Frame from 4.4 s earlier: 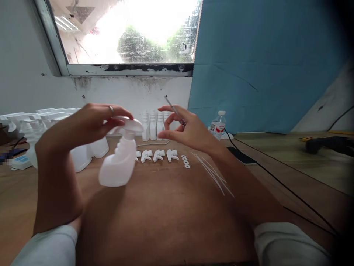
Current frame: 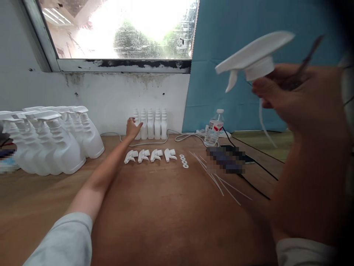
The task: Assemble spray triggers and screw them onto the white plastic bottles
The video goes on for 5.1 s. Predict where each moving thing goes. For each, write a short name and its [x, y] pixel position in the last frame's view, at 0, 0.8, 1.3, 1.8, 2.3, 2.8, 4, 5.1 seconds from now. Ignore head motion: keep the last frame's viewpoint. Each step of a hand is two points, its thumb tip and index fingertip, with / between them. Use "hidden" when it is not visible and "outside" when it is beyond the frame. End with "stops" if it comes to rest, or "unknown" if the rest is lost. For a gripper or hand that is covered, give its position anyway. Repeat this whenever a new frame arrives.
white spray trigger head: [256, 58] [165, 174] [164, 174] [161, 173] [161, 175] [156, 175] [160, 176] [159, 179]
small clear-handled screwdriver: [303, 65] [176, 184] [177, 193] [183, 191] [186, 177] [188, 164] [190, 172] [191, 173]
thin translucent dip tube: [262, 122] [211, 172] [220, 182] [218, 177] [216, 172] hidden hidden hidden
left hand: [145, 124]/[138, 119] [174, 180]/[172, 172] [173, 173]/[169, 174] [170, 169]/[166, 173] [164, 164]/[164, 175] [160, 164]/[158, 177] [164, 166]/[161, 175] [165, 168]/[161, 175]
right hand: [248, 83]/[247, 85] [183, 179]/[182, 182] [175, 182]/[178, 185] [177, 176]/[185, 183] [198, 151]/[202, 155] [185, 165]/[177, 161] [180, 174]/[178, 174] [178, 172]/[179, 179]

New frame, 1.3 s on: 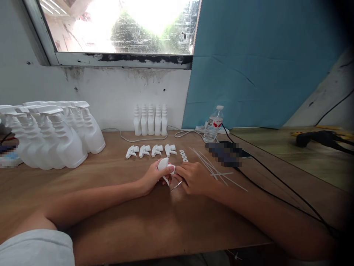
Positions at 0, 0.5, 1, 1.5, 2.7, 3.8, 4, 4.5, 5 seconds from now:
white spray trigger head: [165, 167] [163, 166] [163, 169] [158, 169] [161, 170] [161, 172] stops
small clear-handled screwdriver: [178, 185] [183, 183] [186, 170] [189, 158] [191, 165] [192, 166] [193, 173] [192, 180] [191, 185]
thin translucent dip tube: [218, 174] [217, 170] [215, 166] hidden hidden hidden hidden hidden hidden
left hand: [175, 167]/[170, 168] [172, 163]/[167, 167] [166, 158]/[165, 168] [162, 158]/[160, 170] [165, 160]/[162, 169] [166, 162]/[163, 169] stops
right hand: [176, 175]/[179, 178] [178, 169]/[185, 176] [198, 147]/[201, 150] [185, 159]/[178, 156] [182, 167]/[179, 168] [180, 165]/[180, 172] [176, 174]/[185, 178] [176, 177]/[183, 184] [176, 183]/[184, 188]

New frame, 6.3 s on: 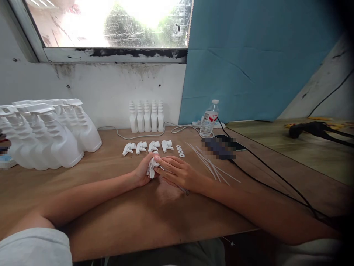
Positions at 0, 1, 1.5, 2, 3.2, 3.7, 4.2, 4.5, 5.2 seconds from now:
white spray trigger head: [153, 167] [155, 164] [156, 165] [156, 165] [158, 167] [160, 161] [114, 148] [115, 149] [121, 148]
small clear-handled screwdriver: [175, 182] [196, 146] [195, 144] [195, 143] [191, 145] [197, 145] [206, 142] [209, 141] [206, 142]
left hand: [159, 154]/[157, 161] [159, 154]/[158, 164] [159, 154]/[158, 164] [161, 155]/[157, 164] [163, 156]/[161, 165] [160, 166]/[164, 159] [109, 151]/[114, 146] [110, 151]/[116, 147] [82, 104]/[84, 98]
right hand: [164, 176]/[156, 170] [186, 143]/[183, 148] [185, 142]/[184, 147] [185, 141]/[184, 146] [181, 144]/[178, 146] [186, 141]/[182, 145] [194, 137]/[190, 142] stops

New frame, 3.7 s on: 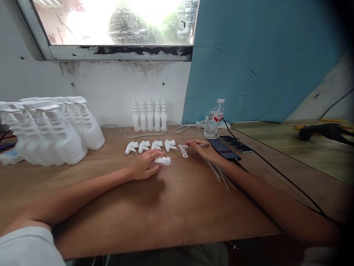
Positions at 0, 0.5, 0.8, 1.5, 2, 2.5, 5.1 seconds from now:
white spray trigger head: [163, 160] [117, 147] [117, 148] [123, 146] stops
small clear-handled screwdriver: [201, 145] [211, 142] [214, 141] [211, 142] [214, 139] [196, 115] hidden
white plastic bottle: [92, 129] [92, 129] [92, 129] [92, 129] [93, 130] [132, 124] [129, 118]
white spray trigger head: [78, 100] [78, 100] [78, 100] [81, 100] [83, 100] [128, 72] hidden
left hand: [163, 166]/[167, 159] [112, 150]/[117, 144] [113, 149]/[119, 146] [86, 102]/[88, 96] [85, 104]/[83, 96] [131, 77]/[121, 51] [132, 123]/[125, 117]
right hand: [190, 141]/[185, 145] [199, 137]/[194, 142] [200, 135]/[195, 141] [197, 137]/[194, 143] [206, 132]/[197, 135] [176, 117]/[175, 115] unknown

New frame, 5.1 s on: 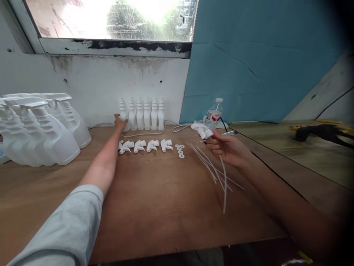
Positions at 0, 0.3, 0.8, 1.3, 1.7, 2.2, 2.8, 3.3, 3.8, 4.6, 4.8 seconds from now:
small clear-handled screwdriver: hidden [196, 150] [191, 153] [207, 131] [200, 146] [187, 171] [189, 165] [187, 170] [184, 177] stops
white spray trigger head: hidden [194, 141] [172, 156] [158, 158] [153, 159] [158, 164] [159, 165] [157, 165] [156, 164] [156, 162] [156, 159]
thin translucent dip tube: hidden [221, 185] [222, 208] [210, 161] hidden hidden hidden hidden hidden hidden hidden
left hand: [128, 121]/[120, 116] [127, 117]/[122, 115] [168, 145]/[175, 155] [156, 148]/[160, 157] [156, 147]/[155, 156] [162, 151]/[158, 159] [165, 156]/[161, 160] [164, 155]/[159, 161] [162, 153]/[157, 159] [160, 151]/[158, 160] [159, 148]/[158, 159]

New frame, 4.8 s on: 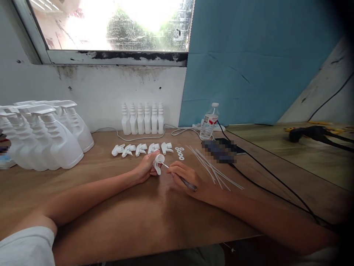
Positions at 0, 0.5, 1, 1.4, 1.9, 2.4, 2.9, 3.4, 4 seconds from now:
small clear-handled screwdriver: [183, 180] [181, 182] [196, 172] [202, 146] [195, 140] [193, 149] [197, 145] [197, 143] [194, 146]
small white ring gasket: hidden hidden [171, 153] [184, 148] [182, 149] stops
right hand: [174, 175]/[167, 176] [170, 176]/[161, 165] [181, 164]/[172, 158] [189, 140]/[185, 147] [182, 136]/[183, 147] [187, 137]/[186, 147] [186, 139]/[186, 150] [186, 139]/[185, 148] [183, 142]/[181, 147]

